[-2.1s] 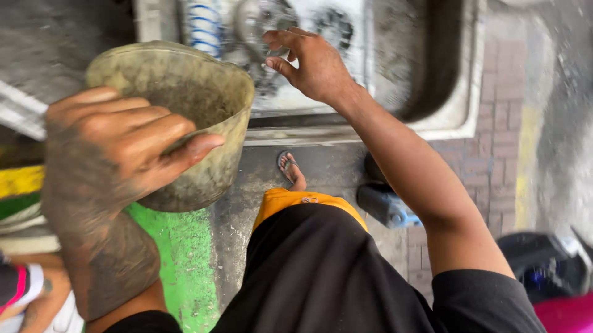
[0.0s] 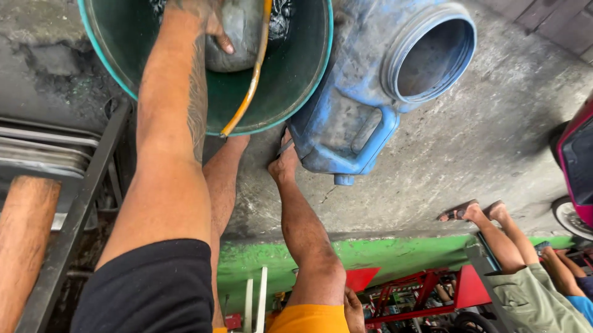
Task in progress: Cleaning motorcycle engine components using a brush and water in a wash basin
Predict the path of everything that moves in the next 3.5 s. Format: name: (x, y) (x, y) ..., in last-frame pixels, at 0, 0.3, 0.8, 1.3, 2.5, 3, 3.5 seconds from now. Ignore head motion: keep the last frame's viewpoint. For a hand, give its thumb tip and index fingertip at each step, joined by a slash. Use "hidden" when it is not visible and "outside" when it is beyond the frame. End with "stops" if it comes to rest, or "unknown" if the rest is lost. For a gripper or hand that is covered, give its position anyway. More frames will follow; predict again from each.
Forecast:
dirty yellowish plastic water dipper: (232, 32) (230, 33) outside (145, 177) hidden hidden outside
left hand: (228, 54)/(224, 4) (226, 45)/(213, 6) (227, 31)/(231, 29) (209, 229)/(210, 243) outside outside outside
right hand: (294, 136)/(291, 131) (294, 134)/(292, 131) (345, 163)/(336, 156) (388, 293)/(385, 288) outside outside unknown

